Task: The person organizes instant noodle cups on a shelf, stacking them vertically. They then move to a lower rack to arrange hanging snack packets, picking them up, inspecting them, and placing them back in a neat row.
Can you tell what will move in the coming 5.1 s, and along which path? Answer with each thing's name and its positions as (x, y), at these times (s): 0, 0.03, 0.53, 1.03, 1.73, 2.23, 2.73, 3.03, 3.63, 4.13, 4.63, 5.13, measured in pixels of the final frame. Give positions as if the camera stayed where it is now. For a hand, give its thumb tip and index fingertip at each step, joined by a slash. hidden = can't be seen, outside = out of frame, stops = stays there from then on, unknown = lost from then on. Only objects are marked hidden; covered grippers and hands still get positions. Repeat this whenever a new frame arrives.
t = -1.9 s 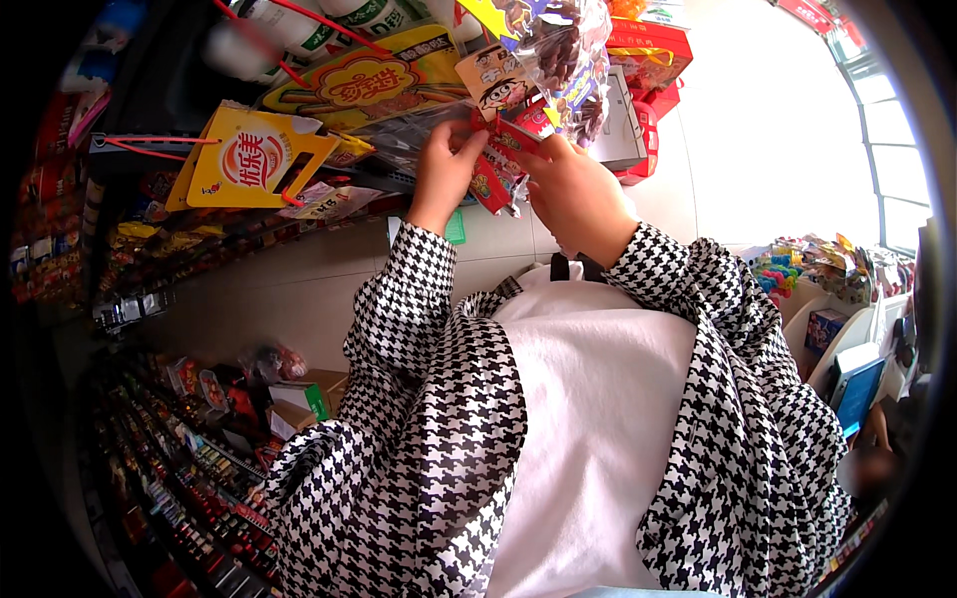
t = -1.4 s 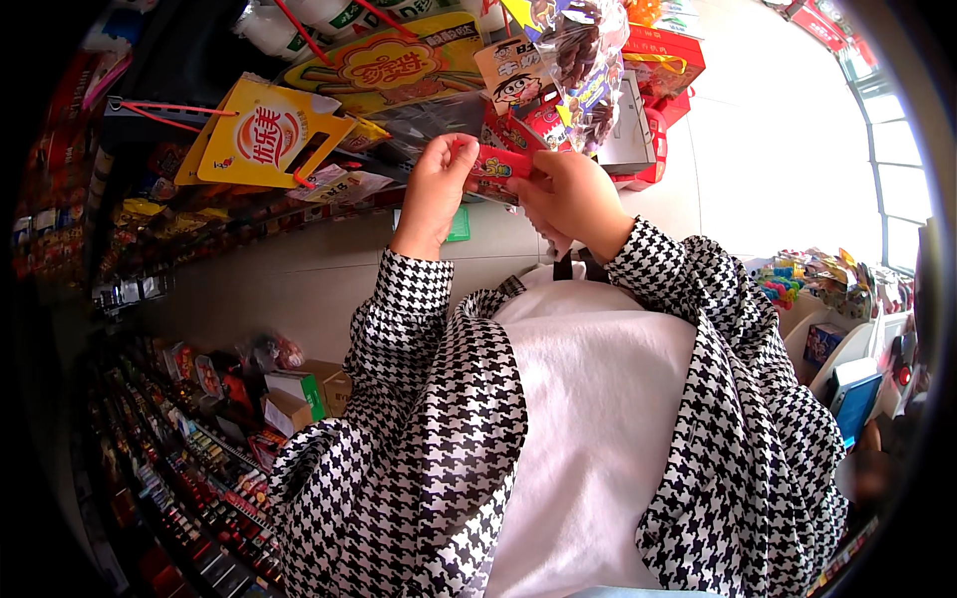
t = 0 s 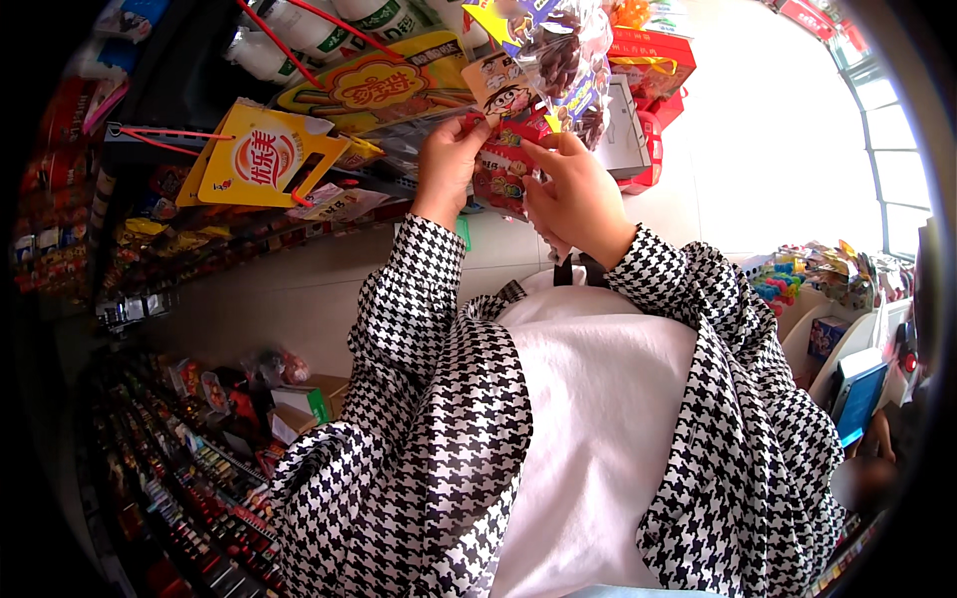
pink cloth: (556, 244) (556, 244) (562, 252) (577, 241) (545, 258) (532, 268) (514, 179) (516, 145) (504, 206) (549, 187) (565, 182) (410, 39)
strip of red candy packets: (505, 167) (505, 167) (508, 167) (626, 133) stops
pastel milk candy packets: (339, 202) (339, 202) (339, 202) (339, 202) (339, 202) (335, 209) (456, 179) (461, 174) (472, 164) (433, 176) (440, 142) (464, 145)
yellow display card: (268, 155) (268, 155) (268, 155) (268, 155) (268, 155) (268, 155) (268, 155) (268, 155) (268, 155) (268, 155) (268, 155) (398, 69)
left hand: (492, 117)/(493, 121) (492, 117)/(494, 120) (496, 131)/(484, 124) (485, 189)/(461, 167) (378, 203)/(337, 210) (368, 203)/(350, 197) (480, 211)/(474, 188) (530, 214)/(521, 178) (463, 207)/(489, 174) (437, 200)/(432, 184) (424, 186)/(405, 180) (419, 104)/(410, 99)
right hand: (530, 181)/(524, 150) (531, 181)/(525, 149) (534, 184)/(530, 155) (556, 186)/(553, 183) (521, 196)/(507, 204) (488, 212)/(480, 220) (506, 140)/(499, 113) (472, 188)/(457, 155) (525, 225)/(490, 219) (577, 196)/(555, 183) (576, 167)/(564, 148) (440, 68)/(405, 53)

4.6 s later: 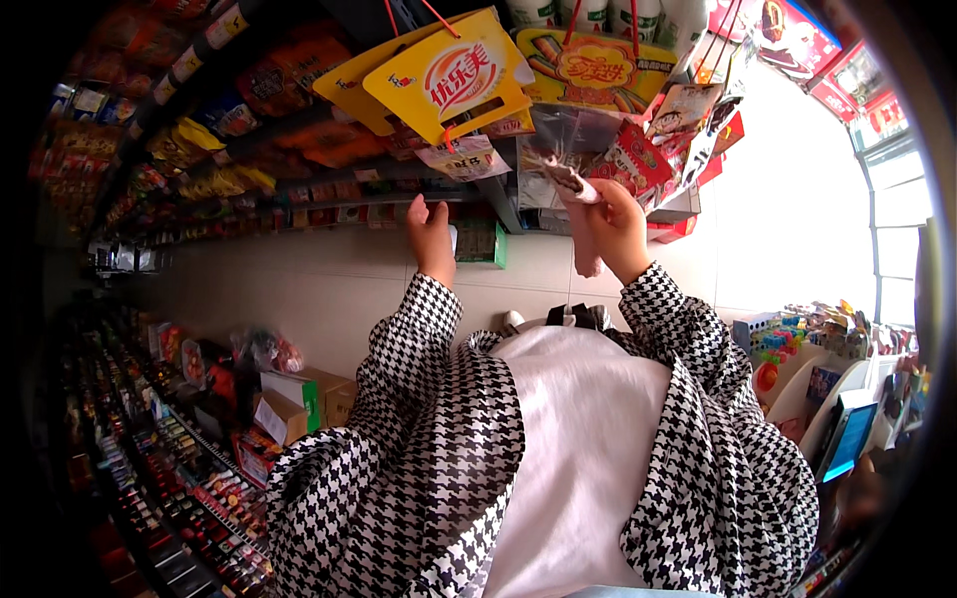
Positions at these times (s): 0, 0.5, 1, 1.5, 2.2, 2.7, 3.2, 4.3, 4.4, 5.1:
pink cloth: (579, 214) (461, 55) (550, 124) (549, 139) (561, 165) (572, 131) (609, 122) (611, 133) (594, 158) (415, 92)
pastel milk candy packets: (464, 158) (489, 165) (491, 177) (545, 214) hidden hidden hidden (524, 166) stops
yellow display card: (452, 78) (443, 83) (476, 84) (502, 93) (502, 87) (519, 69) (542, 61) (494, 67) stops
yellow display card: (351, 90) (351, 90) (351, 90) (351, 90) (351, 90) (351, 90) (412, 79) (406, 119) (410, 122) (443, 74)
left hand: (442, 198)/(424, 190) (454, 118)/(445, 112) (455, 144)/(459, 139) (521, 196)/(506, 156) (544, 195)/(523, 150) (573, 204)/(563, 147) (396, 119)/(361, 111) (422, 181)/(435, 162) (432, 181)/(442, 162) (440, 178)/(448, 151)
right hand: (591, 201)/(583, 182) (483, 88)/(455, 68) (570, 132)/(553, 108) (541, 141)/(540, 115) (547, 132)/(543, 112) (548, 147)/(558, 92) (582, 137)/(593, 110) (595, 136)/(603, 84) (580, 161)/(581, 92) (415, 120)/(393, 74)

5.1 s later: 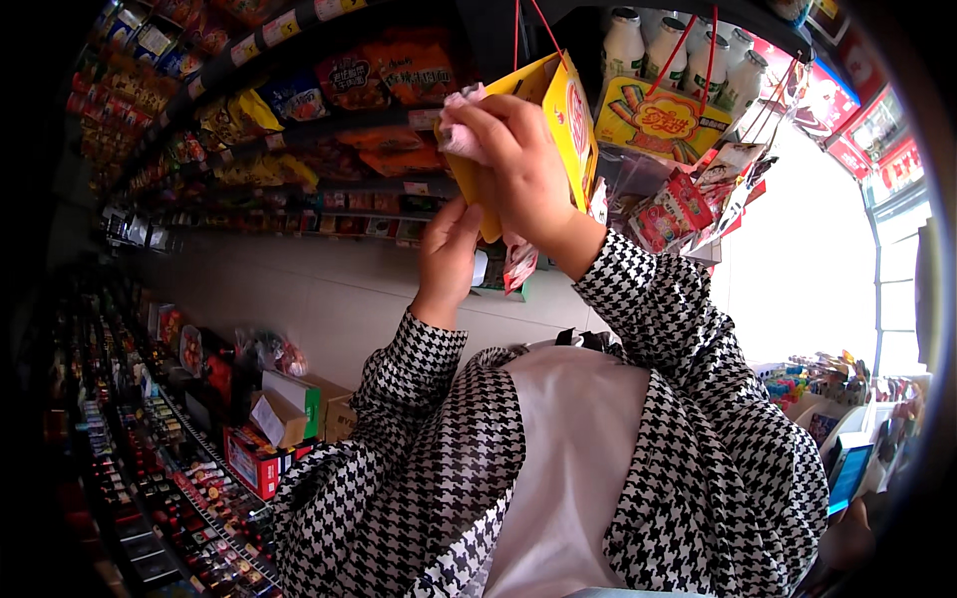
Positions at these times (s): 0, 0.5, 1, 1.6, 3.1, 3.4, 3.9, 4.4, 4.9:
pink cloth: (465, 132) (527, 127) (471, 226) (519, 275) (589, 178) (589, 111) (529, 170) (555, 198) (523, 253)
yellow display card: (501, 127) (492, 145) (470, 143) (437, 122) (340, 111) stops
left hand: (473, 210)/(482, 186) (456, 201)/(473, 187) (445, 196)/(465, 182) (429, 160)/(441, 150) (527, 245)/(525, 227) (520, 252)/(519, 237) (516, 266)/(520, 257) (522, 269)/(524, 259) (518, 231)/(521, 221)
right hand: (461, 156)/(448, 113) (526, 165)/(525, 111) (492, 260)/(467, 216) (551, 285)/(518, 273) (596, 191)/(575, 174) (609, 135)/(588, 116) (555, 187)/(538, 176) (521, 220)/(521, 214) (553, 267)/(528, 255)

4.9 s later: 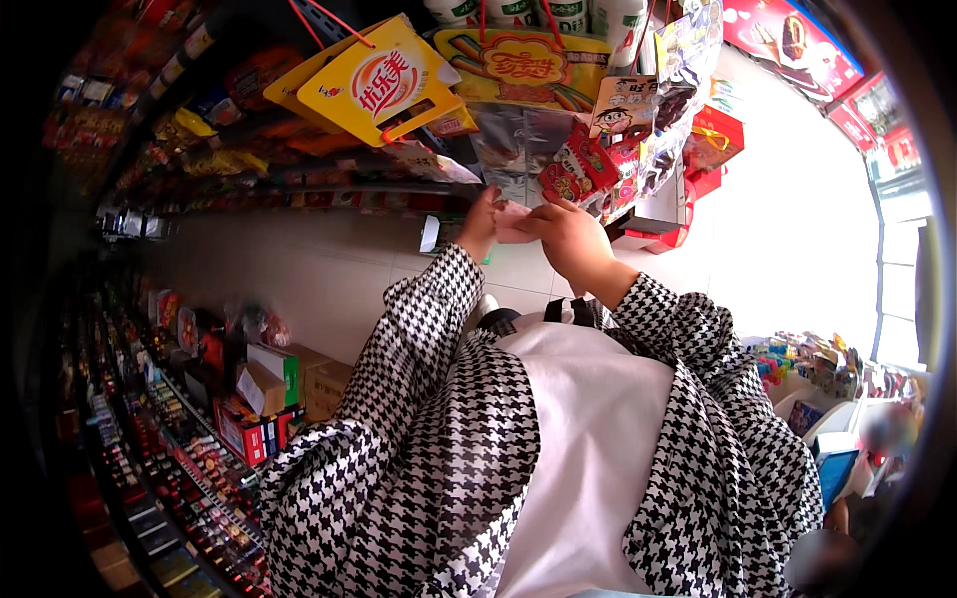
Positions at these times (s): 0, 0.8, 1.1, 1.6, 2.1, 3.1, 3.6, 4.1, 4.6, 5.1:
pink cloth: (516, 223) (555, 250) (575, 228) (571, 251) (564, 249) (632, 294) (644, 243) (631, 223) (641, 223) (631, 232)
clear lollipop bag with yellow header: (522, 102) (569, 121) (606, 137) (603, 144) (588, 130) (489, 86) (489, 86) (489, 86) hidden hidden
left hand: (508, 196)/(510, 185) (523, 201)/(519, 193) (544, 216)/(554, 215) (536, 228)/(539, 228) (529, 219)/(531, 217) (527, 239)/(530, 235) (616, 226)/(618, 221) (628, 231)/(632, 217) (633, 240)/(640, 214) (618, 246)/(609, 208)
right hand: (547, 237)/(521, 225) (575, 268)/(558, 242) (586, 256)/(580, 226) (577, 265)/(571, 240) (583, 229)/(593, 217) (642, 282)/(644, 272) (668, 227)/(660, 220) (646, 236)/(672, 207) (638, 245)/(658, 200) (633, 244)/(638, 215)

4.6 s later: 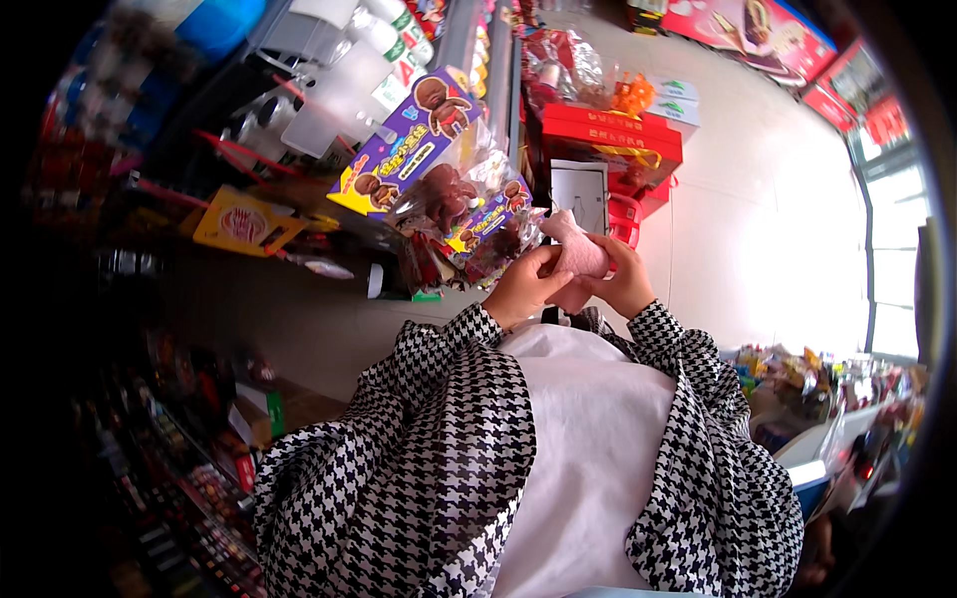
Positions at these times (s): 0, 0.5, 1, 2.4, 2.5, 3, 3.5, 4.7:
pink cloth: (576, 257) (569, 262) (561, 250) (531, 189) (530, 223) (548, 212) (569, 246) (537, 148)
brown doll packet with purple header: (495, 227) (495, 227) (495, 227) (513, 170) (519, 181) (508, 207) (516, 207) hidden
left hand: (572, 270)/(573, 249) (559, 276)/(546, 246) (534, 269)/(527, 263) (528, 216)/(534, 207) (514, 222)/(523, 212) (475, 230)/(485, 227) (481, 229)/(490, 225) (493, 173)/(466, 147)
right hand: (578, 278)/(587, 235) (573, 272)/(572, 248) (563, 263)/(554, 248) (548, 203)/(529, 182) (549, 236)/(531, 220) (570, 231)/(555, 207) (587, 258)/(571, 240) (572, 159)/(544, 135)

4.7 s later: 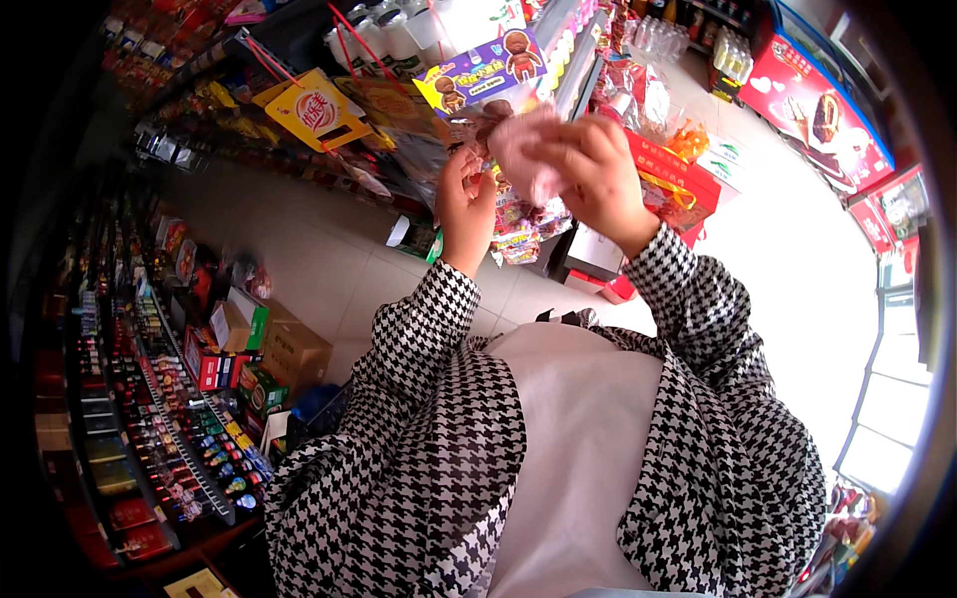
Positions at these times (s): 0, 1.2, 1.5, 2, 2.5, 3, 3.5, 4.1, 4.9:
pink cloth: (526, 154) (558, 246) (529, 250) (531, 222) (539, 224) (549, 271) (550, 242) (560, 266) (541, 314)
left hand: (491, 174)/(472, 147) (506, 248)/(495, 222) (504, 247)/(506, 233) (507, 251)/(515, 232) (521, 247)/(508, 229) (500, 240)/(496, 226) (494, 233)/(492, 230) (522, 263)/(515, 254) (512, 269)/(514, 265)
right hand: (557, 169)/(532, 143) (565, 267)/(568, 244) (536, 274)/(540, 245) (537, 242)/(547, 230) (551, 234)/(546, 215) (564, 285)/(554, 272) (561, 254)/(558, 239) (559, 285)/(576, 264) (555, 322)/(545, 311)

